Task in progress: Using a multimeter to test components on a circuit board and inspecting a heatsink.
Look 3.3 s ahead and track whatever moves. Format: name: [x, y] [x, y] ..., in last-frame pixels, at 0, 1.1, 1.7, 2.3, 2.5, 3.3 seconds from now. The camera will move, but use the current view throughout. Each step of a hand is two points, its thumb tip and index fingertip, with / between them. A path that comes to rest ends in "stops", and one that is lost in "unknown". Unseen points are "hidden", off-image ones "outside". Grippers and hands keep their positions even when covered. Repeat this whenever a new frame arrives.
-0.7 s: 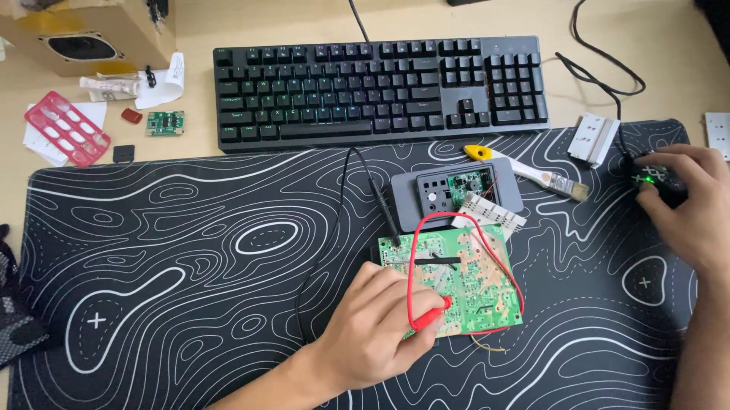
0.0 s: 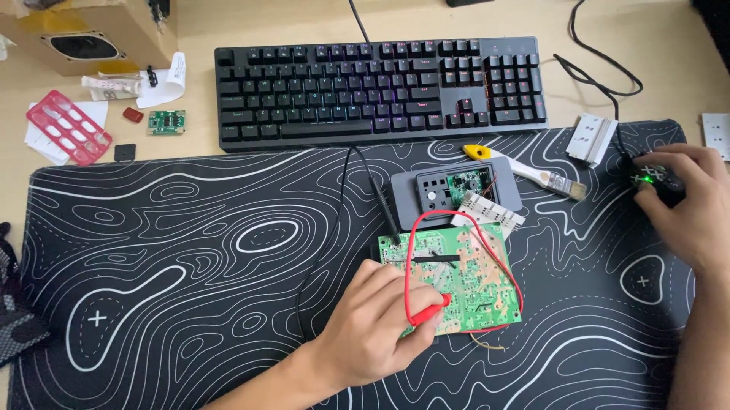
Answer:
red multimeter probe: [429, 312] [429, 308] [427, 308] [422, 300] [418, 298] [505, 309]
left hand: [440, 310]/[436, 304] [440, 310]/[437, 304] [439, 311]/[435, 303] [433, 303]/[429, 298] [429, 304]/[426, 297] [444, 333]/[432, 302]
right hand: [646, 187]/[639, 162] [649, 175]/[652, 153] [650, 173]/[653, 151] [646, 181]/[647, 158] [646, 180]/[649, 158] [530, 322]/[503, 301]

